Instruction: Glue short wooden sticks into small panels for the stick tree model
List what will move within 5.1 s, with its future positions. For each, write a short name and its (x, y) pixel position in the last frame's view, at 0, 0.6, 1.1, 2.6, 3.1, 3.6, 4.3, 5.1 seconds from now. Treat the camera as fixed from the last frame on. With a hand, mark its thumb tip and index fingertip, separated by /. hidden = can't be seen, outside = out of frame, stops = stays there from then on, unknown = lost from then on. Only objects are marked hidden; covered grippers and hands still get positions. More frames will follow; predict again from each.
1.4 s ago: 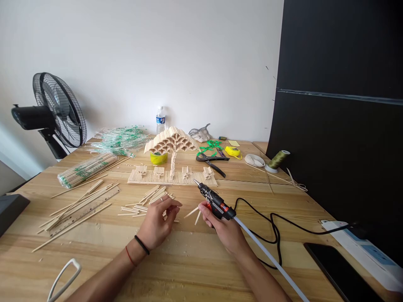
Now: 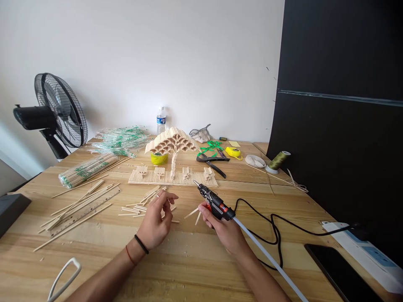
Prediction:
black hot glue gun: (215, 202) (216, 202) (216, 202) (215, 202) (211, 203) stops
short wooden stick: (191, 212) (192, 213) (192, 213) (193, 216) (194, 223) (193, 226) stops
short wooden stick: (198, 218) (197, 219) (198, 219) (198, 220) (197, 225) (195, 227) stops
left hand: (167, 210)/(178, 201) (167, 210)/(177, 202) (168, 211)/(178, 206) (187, 229)/(194, 220) (188, 235)/(197, 215) (190, 235)/(198, 215) (187, 240)/(199, 211) (193, 247)/(197, 219)
right hand: (200, 203)/(199, 210) (201, 204)/(199, 210) (200, 203)/(199, 210) (200, 205)/(199, 211) (197, 206)/(197, 213) (196, 209)/(197, 214) (193, 212)/(195, 222) (196, 210)/(197, 220)

